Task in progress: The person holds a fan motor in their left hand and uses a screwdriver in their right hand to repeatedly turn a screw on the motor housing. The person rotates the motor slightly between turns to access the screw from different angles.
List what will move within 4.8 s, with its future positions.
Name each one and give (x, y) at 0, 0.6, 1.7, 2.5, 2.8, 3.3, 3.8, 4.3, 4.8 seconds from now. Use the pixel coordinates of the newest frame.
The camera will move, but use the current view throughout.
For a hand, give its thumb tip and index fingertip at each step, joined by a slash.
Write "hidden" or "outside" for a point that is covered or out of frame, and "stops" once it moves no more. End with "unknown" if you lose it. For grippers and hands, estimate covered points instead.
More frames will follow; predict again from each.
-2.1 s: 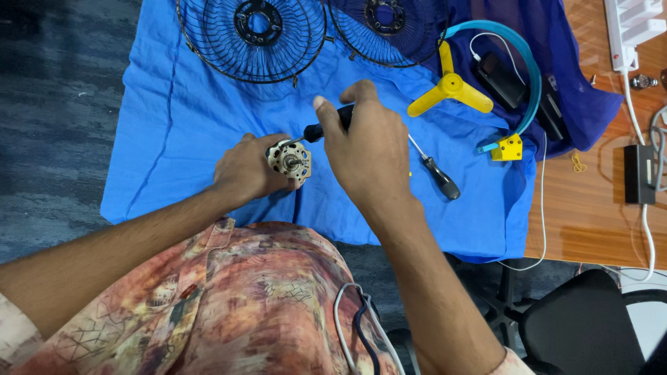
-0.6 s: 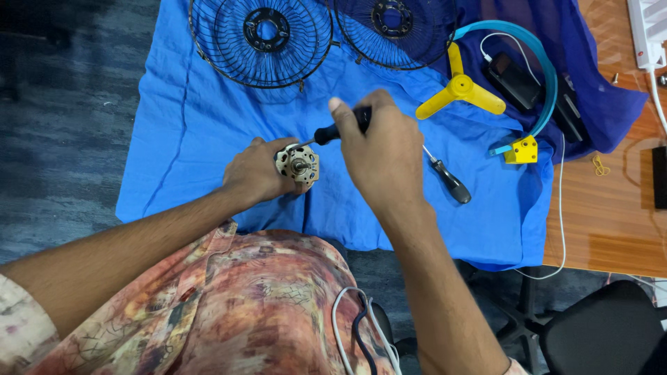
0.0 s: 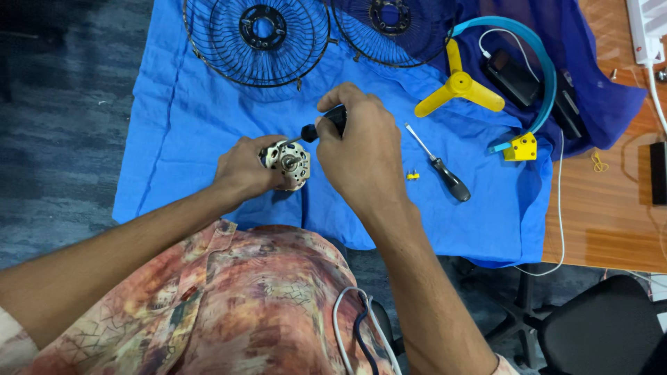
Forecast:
round metal fan motor: (287, 165) (238, 138) (234, 138) (254, 142) stops
screwdriver with thick black handle: (315, 130) (272, 101) (264, 112) (270, 106) (278, 101) (274, 97) (282, 105) (283, 97) (280, 104)
left hand: (291, 185)/(284, 143) (237, 155)/(232, 115) (233, 153)/(232, 116) (250, 157)/(249, 117) (253, 157)/(249, 115) (254, 157)/(251, 119) (253, 157)/(248, 117) stops
right hand: (324, 123)/(327, 107) (275, 96)/(297, 70) (266, 106)/(290, 62) (284, 108)/(286, 72) (286, 97)/(306, 85) (282, 84)/(294, 57) (295, 88)/(313, 95) (289, 82)/(303, 51) (292, 79)/(309, 87)

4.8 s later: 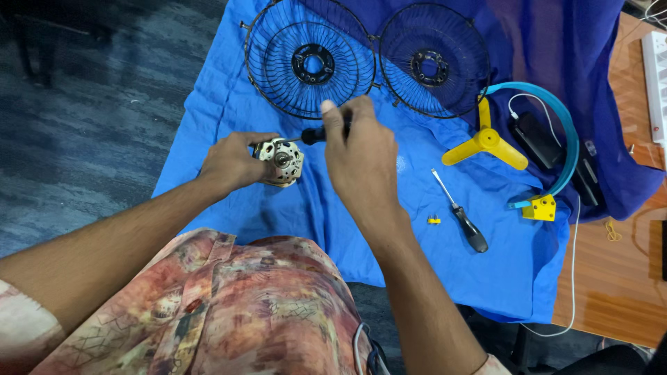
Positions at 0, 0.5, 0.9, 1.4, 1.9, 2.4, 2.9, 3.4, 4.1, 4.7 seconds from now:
screwdriver with thick black handle: (315, 135) (309, 129) (313, 132) (309, 134) (305, 131) (312, 138) (303, 137) (306, 129) (308, 135) (303, 126)
right hand: (330, 115)/(343, 123) (307, 104)/(336, 90) (311, 115)/(329, 98) (311, 117)/(347, 94) (307, 116)/(321, 103) (319, 114)/(337, 120) (297, 117)/(322, 99) (311, 113)/(331, 121) (321, 115)/(334, 132) (302, 99)/(317, 101)

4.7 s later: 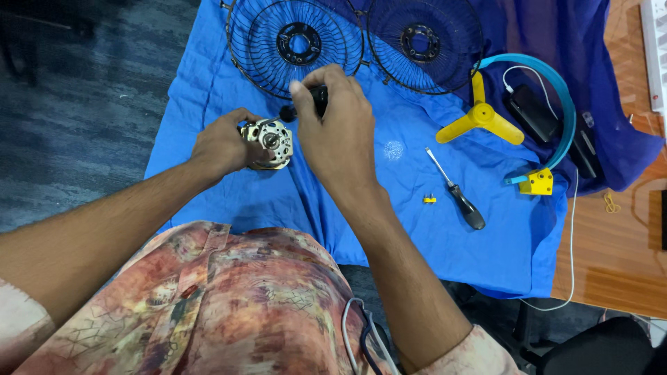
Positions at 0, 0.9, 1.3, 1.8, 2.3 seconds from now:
right hand: (291, 80)/(308, 82) (297, 98)/(319, 57) (315, 92)/(327, 65) (298, 96)/(315, 94) (301, 86)/(319, 86)

